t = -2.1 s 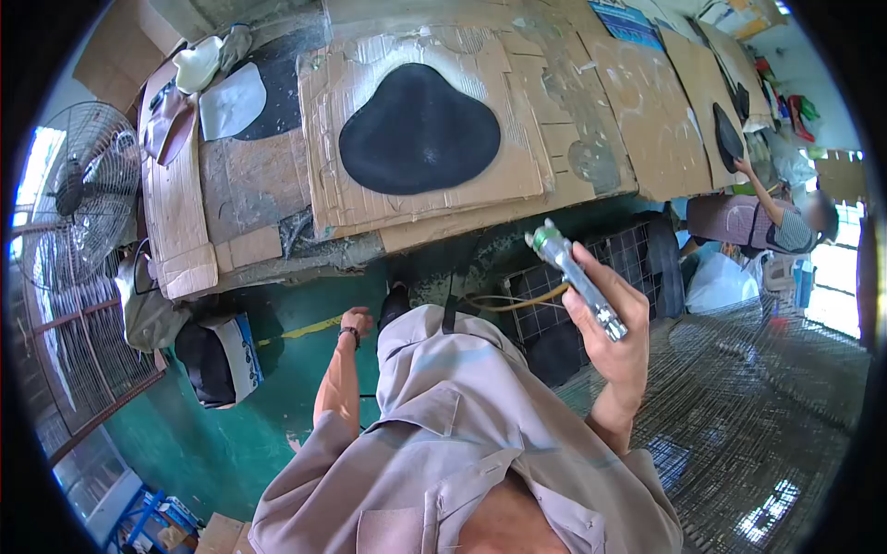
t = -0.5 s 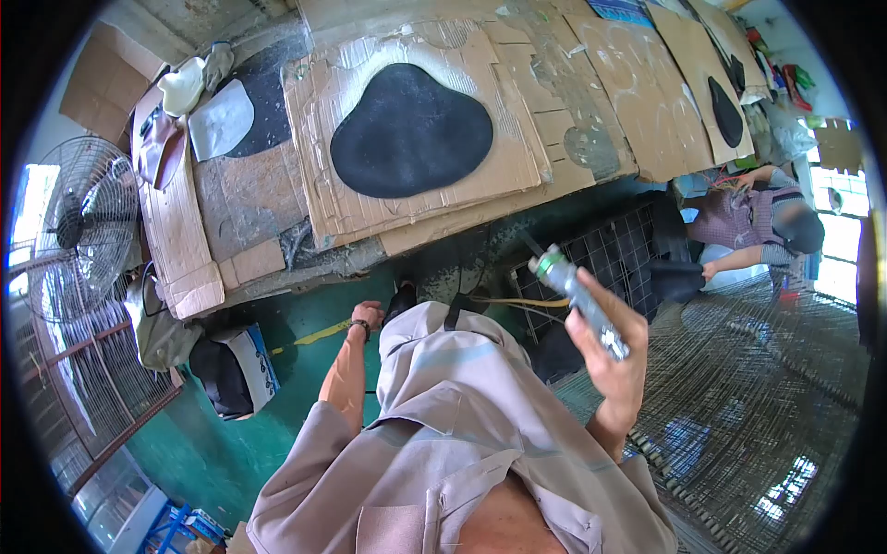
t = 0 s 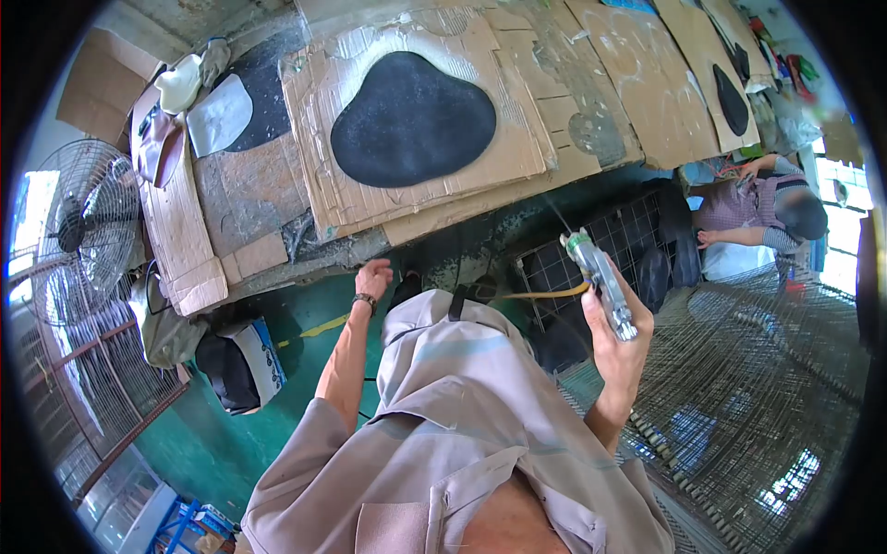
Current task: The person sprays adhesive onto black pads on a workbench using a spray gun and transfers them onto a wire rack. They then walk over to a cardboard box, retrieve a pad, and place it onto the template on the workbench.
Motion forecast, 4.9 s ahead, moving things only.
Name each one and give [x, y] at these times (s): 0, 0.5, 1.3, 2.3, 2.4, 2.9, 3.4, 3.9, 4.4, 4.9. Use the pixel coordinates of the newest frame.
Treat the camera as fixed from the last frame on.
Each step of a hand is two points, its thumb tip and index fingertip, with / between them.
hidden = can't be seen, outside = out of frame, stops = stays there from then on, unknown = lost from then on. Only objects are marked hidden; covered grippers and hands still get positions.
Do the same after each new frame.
metal spray gun with green collar: [600, 283] [591, 331] [601, 356] [603, 368] [601, 371] [618, 368] [671, 330] [571, 321] [540, 220] [574, 312]
black saddle-shaped pad: [412, 122] [412, 122] [542, 57] [626, 306] [631, 317] [654, 279] stops
left hand: [383, 271]/[388, 263] [364, 178]/[351, 169] [518, 26]/[509, 22] [650, 302]/[650, 300] [657, 313]/[658, 311] [576, 278]/[568, 284] [393, 261]/[395, 250] [384, 323]/[390, 324] [372, 282]/[373, 270] [370, 301]/[376, 291]
right hand: [588, 294]/[604, 261] [587, 341]/[598, 300] [590, 368]/[607, 336] [599, 376]/[607, 364] [596, 380]/[604, 369] [613, 376]/[623, 363] [663, 341]/[679, 309] [570, 338]/[567, 285] [533, 234]/[546, 181] [567, 331]/[572, 283]

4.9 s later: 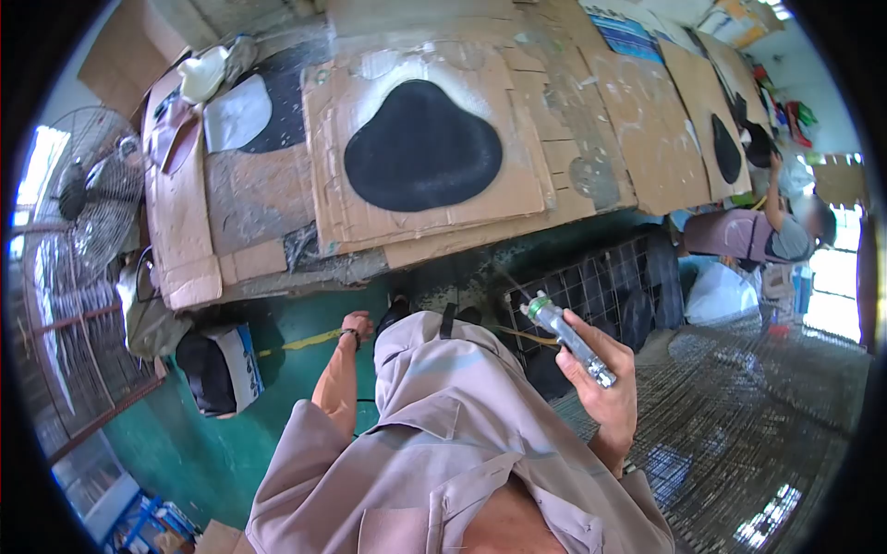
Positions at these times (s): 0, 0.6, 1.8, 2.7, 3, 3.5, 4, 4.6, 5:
metal spray gun with green collar: [570, 338] [568, 276] [579, 338] [583, 319] [578, 329] [575, 357] [588, 376] [580, 378] [582, 383]
black saddle-shaped pad: [421, 150] [421, 150] [421, 150] [421, 150] [421, 150] [421, 150] [430, 151] [655, 132] [708, 326]
left hand: [362, 319]/[368, 310] [368, 325]/[372, 317] [372, 324]/[376, 314] [374, 312]/[381, 304] [381, 308]/[383, 298] [372, 205]/[364, 194] [376, 187]/[371, 181] [625, 116]/[621, 111] [650, 284]/[654, 274]
right hand: [562, 355]/[569, 312] [560, 288]/[574, 243] [579, 352]/[579, 307] [575, 332]/[588, 298] [572, 340]/[585, 306] [569, 371]/[577, 331] [577, 384]/[595, 353] [574, 387]/[586, 366] [577, 394]/[591, 375]

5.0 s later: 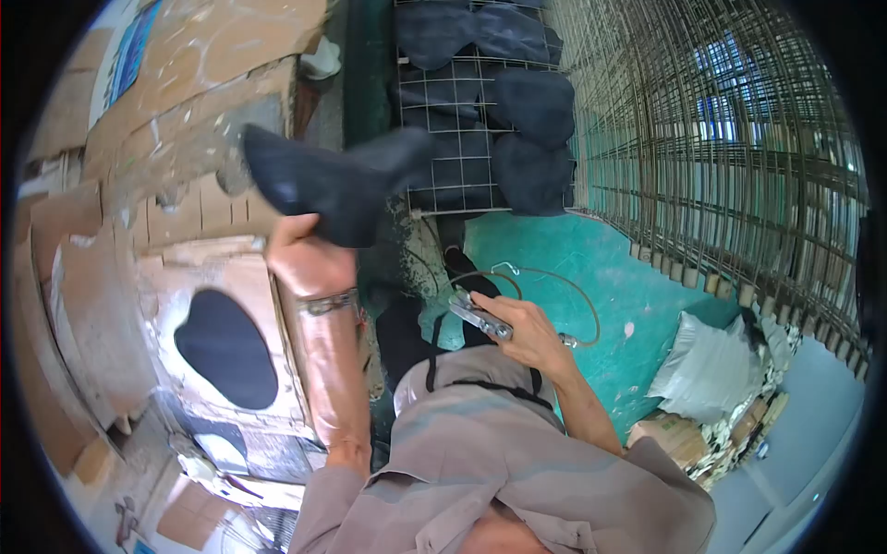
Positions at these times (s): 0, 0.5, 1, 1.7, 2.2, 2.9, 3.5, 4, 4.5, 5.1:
metal spray gun with green collar: [480, 317] [517, 281] [438, 313] [272, 522] [266, 519] [259, 530] [299, 525] [271, 530] [273, 521] [292, 519]
black saddle-shaped pad: [333, 180] [483, 131] [361, 469] stops
left hand: [304, 215]/[302, 173] [451, 172]/[459, 155] [382, 253]/[383, 242] [377, 397]/[373, 388] [370, 401]/[366, 392] [391, 400]/[386, 393] [376, 401]/[370, 392] [385, 402]/[381, 391] [366, 397]/[361, 387] [265, 406]/[259, 411]
right hand: [493, 331]/[477, 293] [523, 296]/[518, 264] [465, 334]/[423, 283] [286, 520]/[248, 518] [278, 519]/[240, 511] [269, 527]/[236, 528] [314, 522]/[274, 523] [285, 527]/[245, 527] [285, 524]/[250, 513] [300, 523]/[270, 505]

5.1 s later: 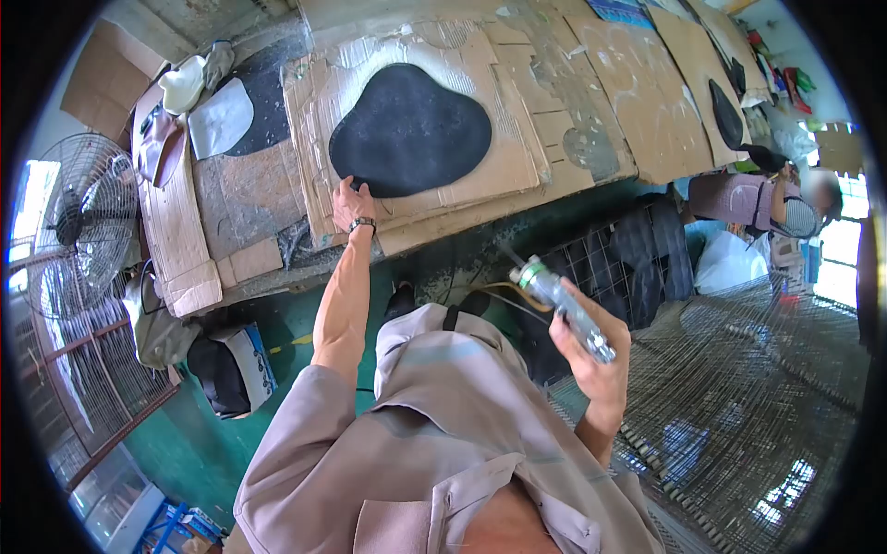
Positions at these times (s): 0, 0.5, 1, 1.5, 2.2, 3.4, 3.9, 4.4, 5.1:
metal spray gun with green collar: [564, 309] [547, 330] [616, 335] [614, 344] [567, 371] [572, 358] [639, 320] [566, 315] [579, 267]
black saddle-shaped pad: [409, 133] [410, 132] [425, 131] [681, 106] [646, 282] [629, 279] hidden hidden hidden
wire grid rack shelf: hidden hidden hidden hidden hidden [623, 302] [607, 277] stops
left hand: [364, 186]/[349, 177] [365, 186]/[358, 179] [374, 136]/[368, 137] [691, 108]/[698, 97] [646, 252]/[649, 253] [582, 279]/[575, 265] [446, 262]/[446, 254] [375, 319]/[379, 315] [374, 288]/[377, 280]
right hand: [557, 318]/[569, 280] [540, 344]/[550, 301] [605, 342]/[620, 314] [607, 352]/[623, 334] [564, 375]/[572, 368] [567, 371]/[579, 354] [629, 335]/[649, 299] [562, 332]/[562, 282] [573, 279]/[585, 238]

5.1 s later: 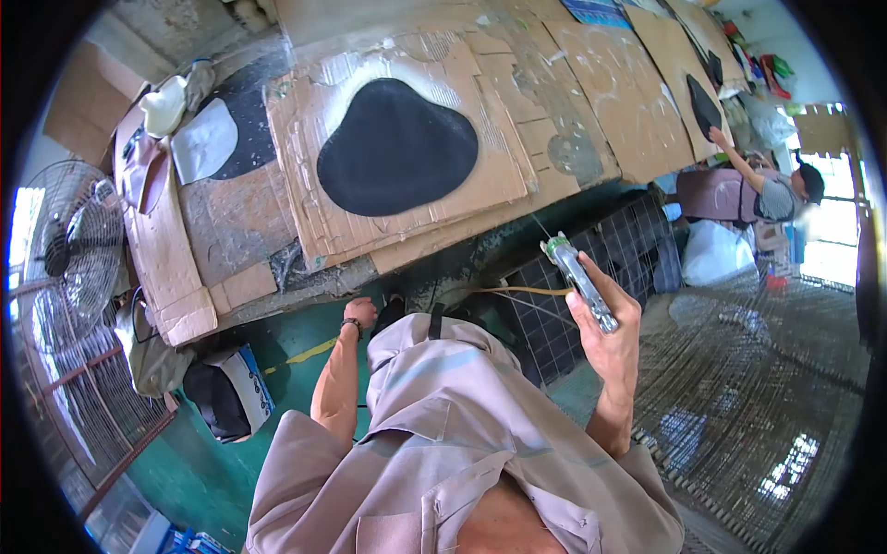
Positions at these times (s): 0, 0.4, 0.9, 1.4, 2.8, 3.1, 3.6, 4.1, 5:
metal spray gun with green collar: [579, 283] [524, 331] [571, 297] [552, 334] [570, 316] [576, 321] [590, 327] [589, 346] [574, 354]
black saddle-shaped pad: [396, 150] [396, 150] [396, 150] [396, 150] [396, 150] [396, 150] [396, 150] [396, 150] [539, 53]
left hand: [370, 306]/[371, 297] [352, 314]/[356, 306] [370, 333]/[371, 326] [372, 322]/[371, 313] [387, 248]/[389, 240] [387, 249]/[390, 241] [371, 250]/[377, 235] [351, 208]/[338, 199] [570, 55]/[570, 44]
right hand: [574, 294]/[584, 255] [520, 348]/[518, 299] [566, 311]/[573, 266] [551, 346]/[548, 304] [565, 327]/[575, 291] [570, 331]/[582, 297] [582, 335]/[595, 302] [584, 358]/[590, 322] [568, 367]/[580, 339]

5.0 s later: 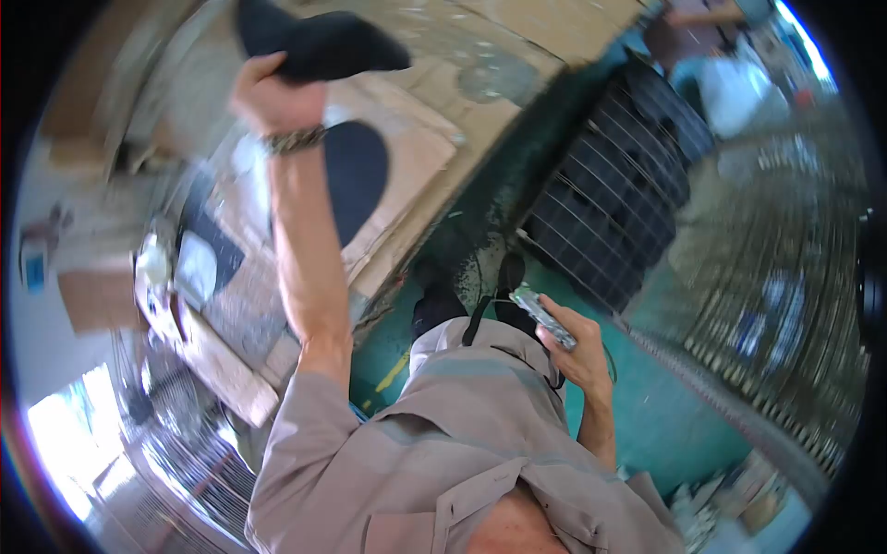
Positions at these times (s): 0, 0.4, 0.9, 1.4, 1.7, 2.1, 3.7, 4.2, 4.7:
metal spray gun with green collar: [543, 317] [572, 320] [601, 335] [596, 336] [591, 313] [538, 286] [405, 264] [355, 328] [393, 259]
black saddle-shaped pad: [319, 43] [497, 161] [611, 275] stops
left hand: [276, 54]/[274, 41] [527, 160]/[544, 138] [660, 271]/[662, 266] [634, 261]/[627, 250] [777, 238]/[784, 231] unknown
right hand: [542, 334]/[544, 296] [577, 335]/[579, 310] [601, 348]/[606, 328] [595, 346]/[602, 331] [594, 329]/[597, 305] [545, 303]/[540, 272] [418, 284]/[386, 233] [373, 344]/[327, 305] [400, 278]/[379, 227]

